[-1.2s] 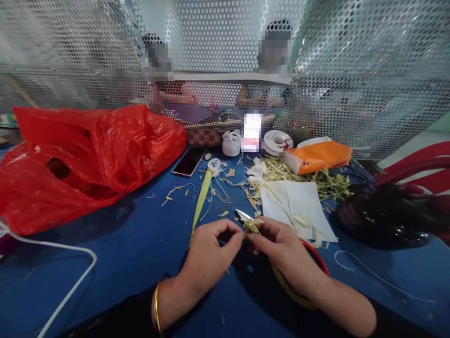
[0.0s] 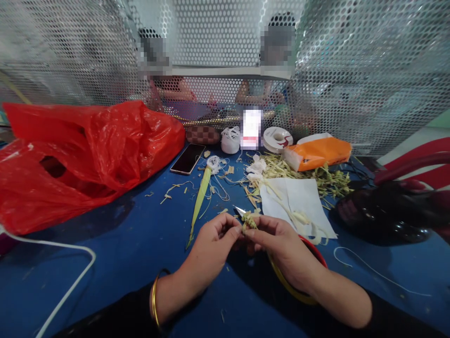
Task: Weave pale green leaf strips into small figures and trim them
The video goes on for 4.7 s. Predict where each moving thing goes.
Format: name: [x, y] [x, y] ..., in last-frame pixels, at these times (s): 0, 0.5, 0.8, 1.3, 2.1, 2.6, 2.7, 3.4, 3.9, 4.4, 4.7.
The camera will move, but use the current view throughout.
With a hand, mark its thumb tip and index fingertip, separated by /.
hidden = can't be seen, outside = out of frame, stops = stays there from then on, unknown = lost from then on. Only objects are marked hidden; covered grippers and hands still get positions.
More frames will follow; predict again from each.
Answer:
small woven leaf figure: [248, 222] [250, 223] [249, 224] [246, 233] [242, 235] [242, 235] [239, 232] [237, 230] [242, 219] [240, 228] [244, 234]
left hand: [245, 227]/[242, 233] [247, 228]/[244, 235] [245, 229]/[243, 236] [243, 218]/[240, 226] [241, 223]/[241, 230] [243, 222]/[240, 230] [239, 216]/[237, 226] [241, 226]/[234, 233] [241, 218]/[238, 228] [244, 220]/[241, 228] [249, 236]/[247, 242]
right hand: [244, 230]/[247, 235] [244, 230]/[245, 237] [245, 231]/[247, 242] [244, 228]/[246, 234] [239, 248]/[243, 253] [240, 246]/[244, 250] [239, 244]/[244, 247] [243, 245]/[248, 249] [245, 235]/[249, 239] [242, 238]/[246, 244] [244, 228]/[245, 231]

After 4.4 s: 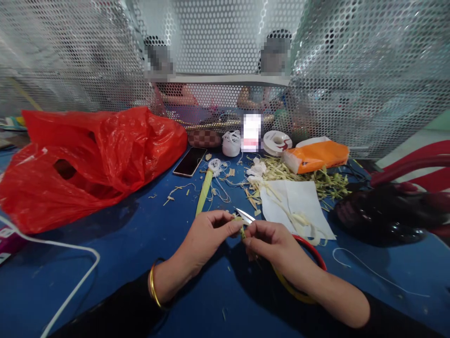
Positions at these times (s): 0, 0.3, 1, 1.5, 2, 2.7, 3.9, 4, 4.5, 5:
orange tissue pack: [316, 157] [316, 157] [316, 157] [321, 151] [310, 152] [322, 138] [318, 148] stops
long pale green leaf strip: [201, 202] [201, 202] [201, 202] [201, 202] [201, 202] [201, 202] [201, 202] [201, 202] [200, 199] [145, 199]
left hand: [244, 221]/[242, 228] [250, 236]/[247, 242] [243, 223]/[241, 221] [248, 232]/[246, 231] [247, 238]/[247, 237] [247, 241]/[248, 240] [237, 224]/[239, 227] [228, 212]/[230, 220] [199, 209]/[194, 211] [136, 204]/[146, 196]
right hand: [242, 238]/[247, 244] [245, 228]/[246, 231] [318, 170]/[319, 180] [294, 166]/[289, 161] [297, 161]/[303, 153] [301, 140]/[309, 133] [297, 190]/[285, 181] [289, 204]/[277, 195] [274, 250]/[261, 238] [273, 249]/[262, 237]

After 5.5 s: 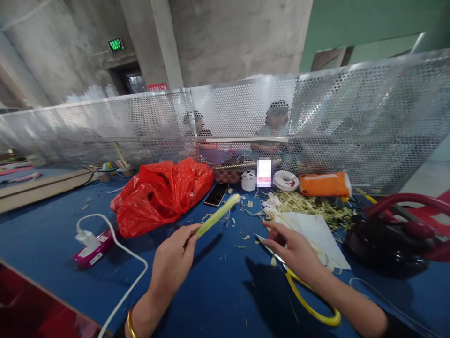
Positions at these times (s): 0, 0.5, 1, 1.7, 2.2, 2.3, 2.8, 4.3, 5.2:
long pale green leaf strip: [202, 230] [176, 234] [187, 242] [173, 248] stops
tangled white string bundle: [233, 203] [236, 207] [236, 207] [237, 205] [248, 196] [253, 198] [252, 201] [230, 180] [219, 181]
left hand: [196, 234]/[202, 227] [170, 240]/[176, 232] [185, 230]/[189, 225] [237, 206]/[234, 201] [246, 198]/[247, 200] [250, 200]/[251, 202] [244, 196]/[243, 199] [210, 180]/[211, 178] [208, 177]/[210, 173]
right hand: [263, 239]/[259, 226] [239, 203]/[239, 203] [258, 261]/[251, 247] [263, 282]/[259, 280] [263, 216]/[264, 216] [254, 207]/[258, 211] [272, 195]/[274, 199] [310, 180]/[323, 188] [317, 176]/[324, 187]

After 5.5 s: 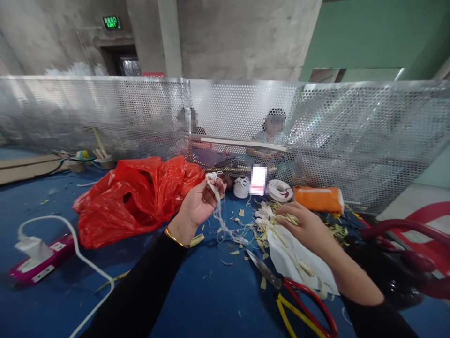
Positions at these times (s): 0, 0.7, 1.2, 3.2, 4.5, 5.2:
tangled white string bundle: [215, 190] [239, 206] [232, 203] [233, 206] [240, 212] [241, 218]
left hand: [209, 180]/[210, 178] [235, 194]/[236, 195] [235, 194]/[230, 199] [239, 197]/[235, 200] [247, 204]/[241, 208] [245, 212]/[241, 218]
right hand: [276, 215]/[277, 216] [260, 216]/[261, 223] [278, 207]/[278, 215] [431, 320]/outside [289, 199]/[289, 207] [315, 189]/[315, 199]

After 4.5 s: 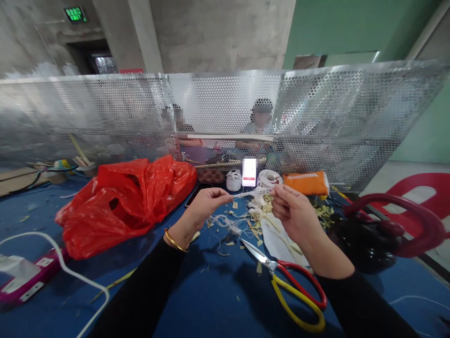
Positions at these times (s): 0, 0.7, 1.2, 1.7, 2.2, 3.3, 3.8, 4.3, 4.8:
tangled white string bundle: [229, 205] [232, 210] [230, 208] [230, 209] [225, 208] [236, 213] [244, 211] [245, 214] [242, 209]
left hand: [236, 196]/[230, 201] [235, 204]/[231, 211] [226, 191]/[226, 195] [227, 193]/[228, 194] [220, 192]/[222, 191] [232, 198]/[235, 199] [234, 199]/[237, 201] [243, 202]/[240, 204] [233, 193]/[231, 197]
right hand: [274, 187]/[275, 195] [298, 175]/[299, 184] [277, 188]/[281, 187] [237, 217]/[236, 224] [283, 188]/[281, 187] [272, 191]/[273, 182] [245, 205]/[249, 216] [244, 205]/[248, 215] [246, 210]/[245, 208]

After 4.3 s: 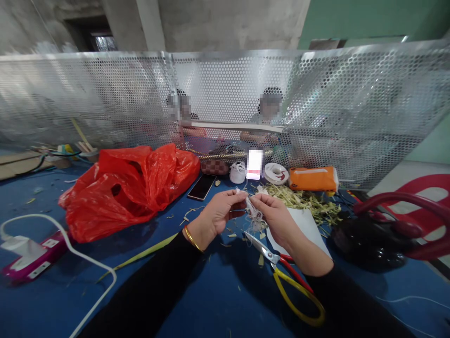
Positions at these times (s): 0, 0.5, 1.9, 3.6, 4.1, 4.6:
tangled white string bundle: [250, 207] [247, 201] [230, 194] [208, 176] [198, 172] [187, 170]
left hand: [248, 194]/[245, 196] [238, 185]/[236, 189] [228, 181]/[228, 183] [205, 171]/[202, 173] [194, 168]/[193, 168] [185, 166]/[182, 166]
right hand: [250, 197]/[253, 207] [252, 202]/[250, 200] [263, 190]/[263, 193] [312, 189]/[313, 190] unknown

